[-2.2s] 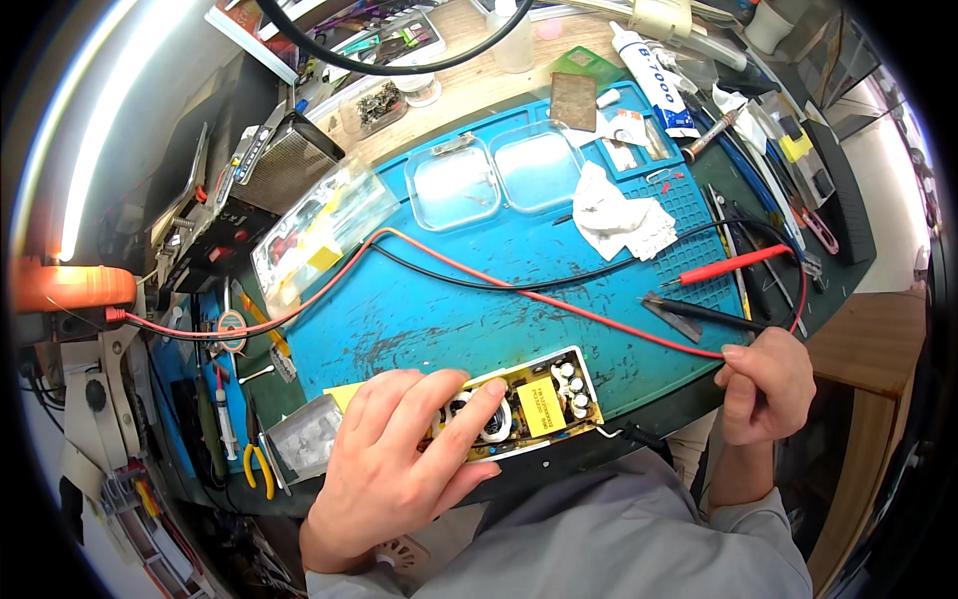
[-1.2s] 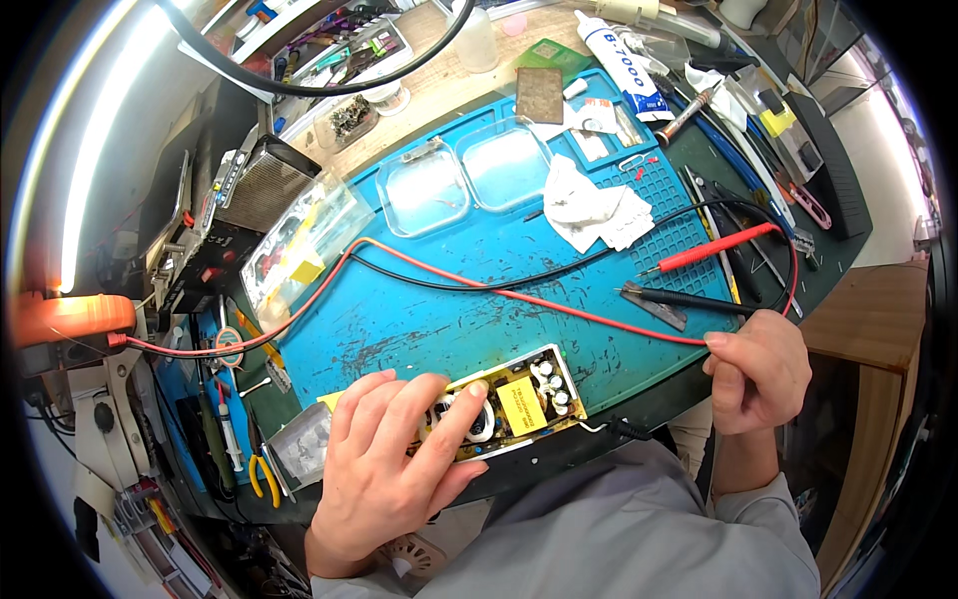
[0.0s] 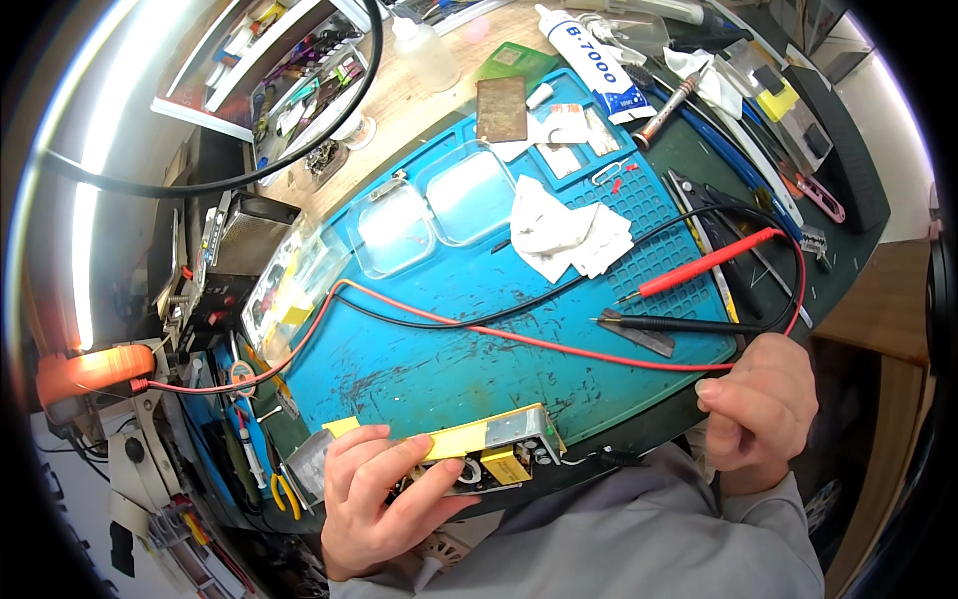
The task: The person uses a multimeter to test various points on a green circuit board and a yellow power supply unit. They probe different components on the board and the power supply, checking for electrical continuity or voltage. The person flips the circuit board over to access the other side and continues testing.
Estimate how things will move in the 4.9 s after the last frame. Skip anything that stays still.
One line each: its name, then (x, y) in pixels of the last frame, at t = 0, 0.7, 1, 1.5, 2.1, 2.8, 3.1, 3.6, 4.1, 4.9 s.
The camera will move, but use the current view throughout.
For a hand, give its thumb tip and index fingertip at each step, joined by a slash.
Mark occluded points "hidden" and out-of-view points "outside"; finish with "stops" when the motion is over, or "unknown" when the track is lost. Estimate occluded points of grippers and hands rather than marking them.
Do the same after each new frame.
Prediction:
power supply circuit board: (467, 452) (478, 445) (481, 440) (477, 445) (502, 435) (491, 428) (489, 434) (485, 432) (479, 444) (448, 458)
red multimeter probe: (702, 264) (702, 264) (702, 264) (702, 264) (702, 264) (702, 264) (682, 223) (643, 206) stops
left hand: (466, 496)/(455, 463) (451, 438)/(449, 433) (442, 428)/(441, 431) (453, 427)/(447, 428) (433, 437)/(439, 442) (430, 427)/(437, 428) (444, 425)/(441, 427) (444, 426)/(444, 426) (455, 421)/(447, 423) (451, 549)/(440, 558)
right hand: (713, 390)/(700, 382) (714, 381)/(703, 382) (708, 372)/(700, 378) (716, 365)/(704, 363) (730, 333)/(727, 326) (729, 273)/(739, 269) (724, 236)/(723, 229) (756, 128)/(755, 126) (792, 253)/(792, 235) (791, 207)/(787, 192)

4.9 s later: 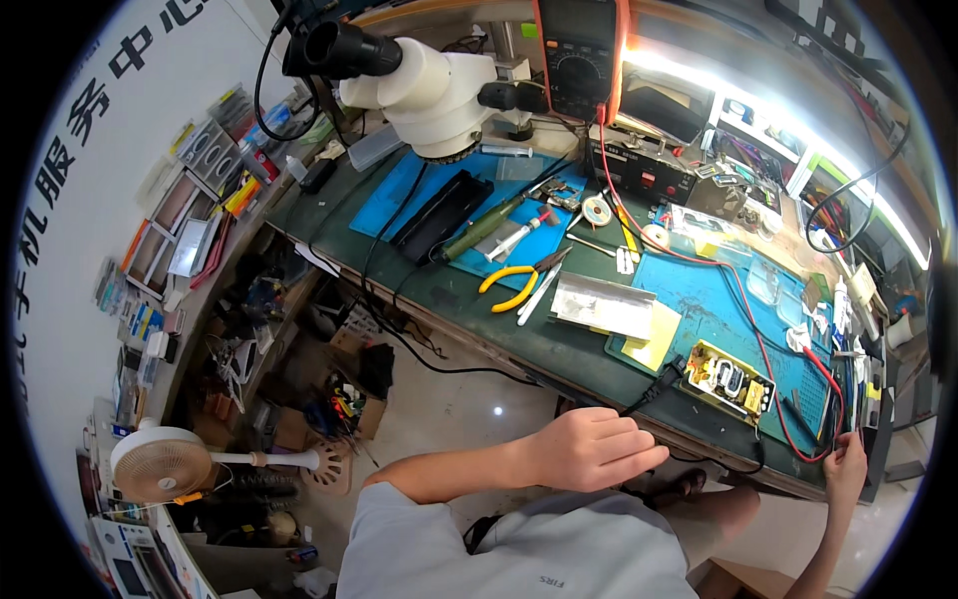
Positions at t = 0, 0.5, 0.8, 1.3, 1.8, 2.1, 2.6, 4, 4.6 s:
left hand: (635, 445)/(659, 435) (680, 410)/(676, 378) (678, 397)/(680, 373) (665, 416)/(673, 391) (720, 374)/(725, 366) (725, 380)/(730, 372) stops
right hand: (837, 457)/(842, 448) (876, 452)/(875, 461) (881, 463)/(876, 471) (872, 457)/(876, 437) (796, 434)/(791, 404) (791, 412)/(791, 396) (785, 413)/(790, 396) (787, 402)/(786, 383) (786, 407)/(786, 382)

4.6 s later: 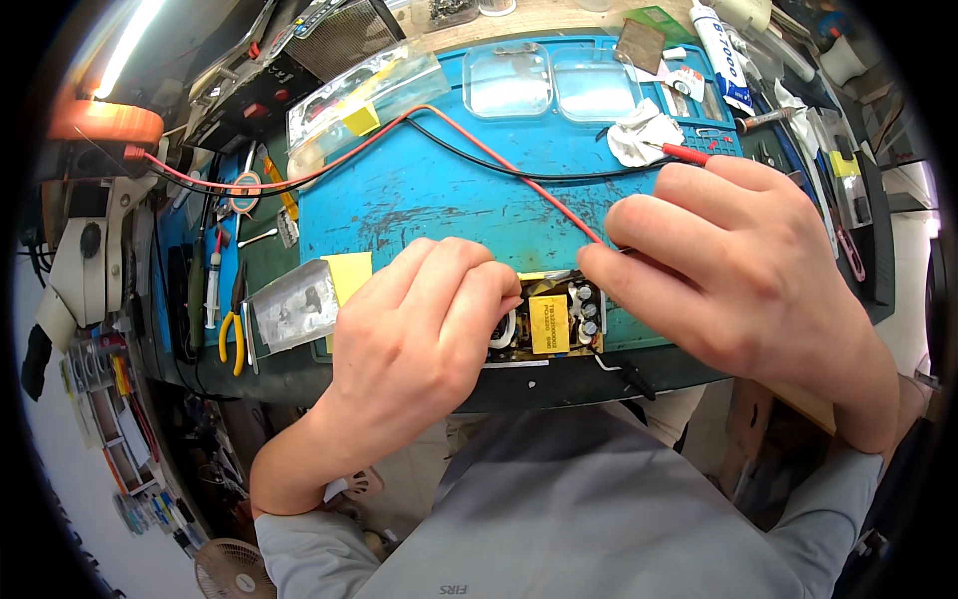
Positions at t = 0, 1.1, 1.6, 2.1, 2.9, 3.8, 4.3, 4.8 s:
power supply circuit board: (521, 320) (498, 338) (502, 339) (497, 338) (497, 338) (507, 313) (510, 313) (506, 320)
left hand: (492, 299)/(492, 288) (485, 380)/(477, 327) (484, 375)/(485, 341) (486, 377)/(480, 334) (486, 380)/(480, 335) (507, 387)/(474, 289) (505, 385)/(478, 289) (504, 388)/(480, 297)
right hand: (659, 290)/(627, 255) (703, 264)/(697, 222) (703, 261)/(692, 218) (703, 257)/(692, 216) (699, 258)/(691, 218) (698, 234)/(690, 208) (697, 234)/(689, 209) unknown

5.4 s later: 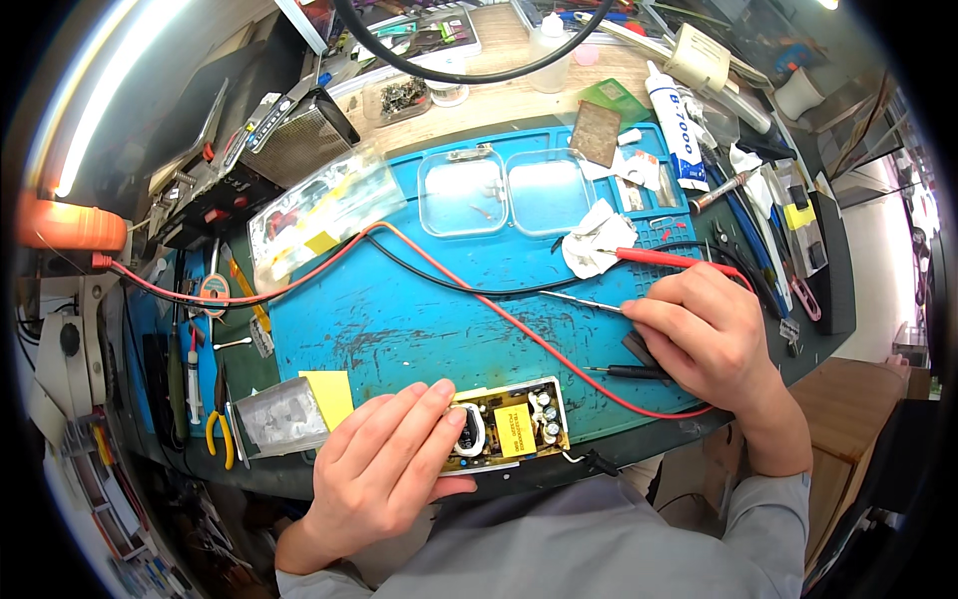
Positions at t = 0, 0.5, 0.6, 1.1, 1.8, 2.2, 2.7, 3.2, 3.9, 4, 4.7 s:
power supply circuit board: (476, 428) (476, 429) (476, 428) (472, 431) (474, 425) (473, 424) (472, 425) (436, 409) (443, 407) (441, 406) (494, 450)
left hand: (479, 478)/(454, 413) (472, 474)/(452, 417) (472, 474)/(451, 419) (467, 472)/(446, 420) (470, 470)/(454, 417) (467, 468)/(452, 417) (463, 469)/(466, 402) (398, 424)/(437, 405) (383, 385)/(451, 391) (381, 383)/(450, 389) (480, 508)/(478, 426)

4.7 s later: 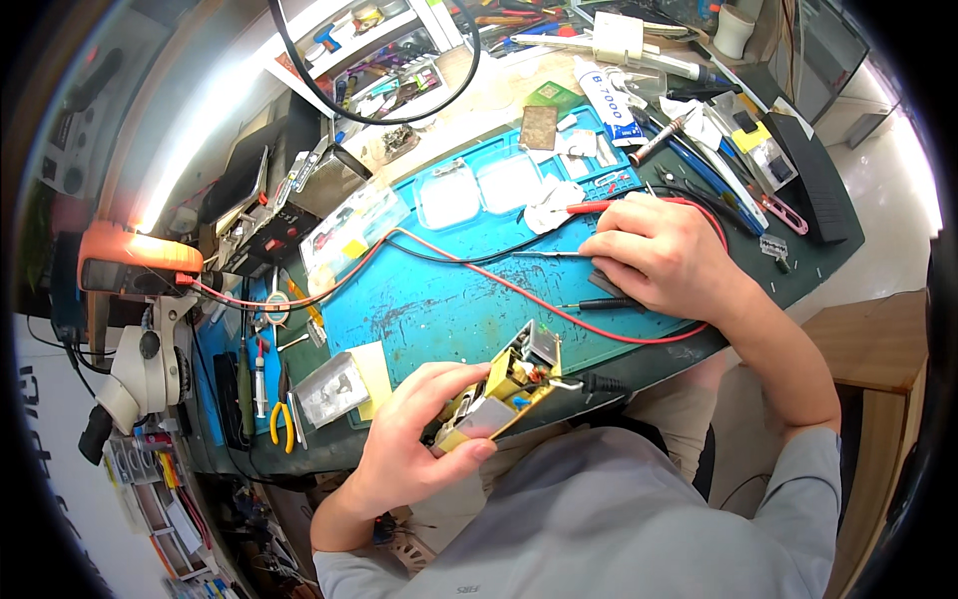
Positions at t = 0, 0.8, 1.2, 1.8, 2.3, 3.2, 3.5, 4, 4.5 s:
power supply circuit board: (497, 389) (508, 404) (511, 417) (499, 404) (459, 396) (454, 380) stops
left hand: (491, 446)/(480, 369) (508, 431)/(485, 389) (504, 444)/(486, 410) (495, 443)/(478, 386) (404, 397)/(472, 378) (398, 366)/(474, 364) stops

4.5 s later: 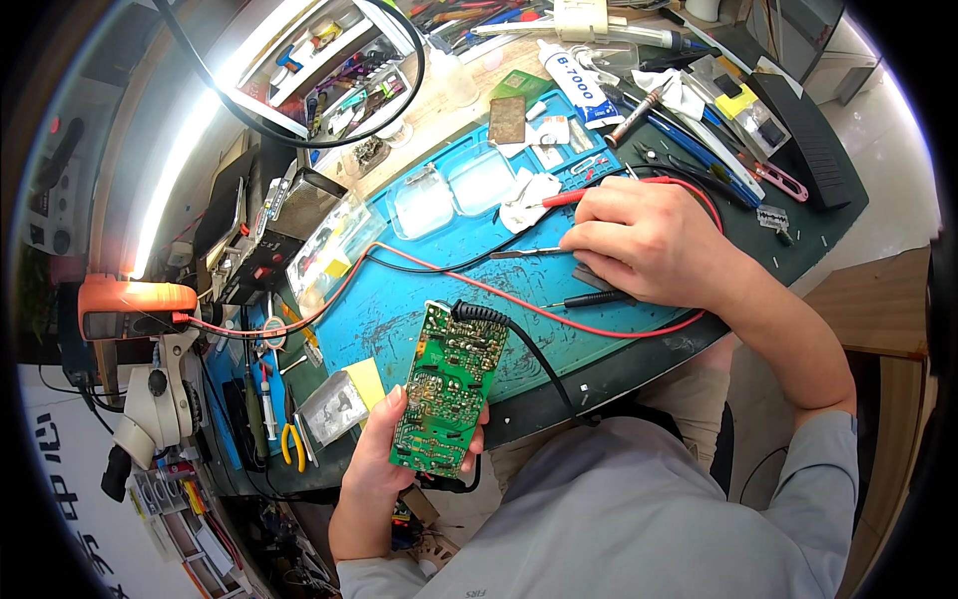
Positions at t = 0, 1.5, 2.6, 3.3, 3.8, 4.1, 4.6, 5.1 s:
power supply circuit board: (446, 388) (454, 390) (503, 430) (503, 409) (479, 399) (462, 403) (455, 393) (453, 390)
left hand: (387, 377)/(468, 372) (395, 376)/(475, 369) (510, 454)/(471, 413) (508, 444)/(478, 396) (460, 450)/(464, 387) (416, 423)/(465, 381) (399, 396)/(464, 378) (394, 388)/(464, 377)

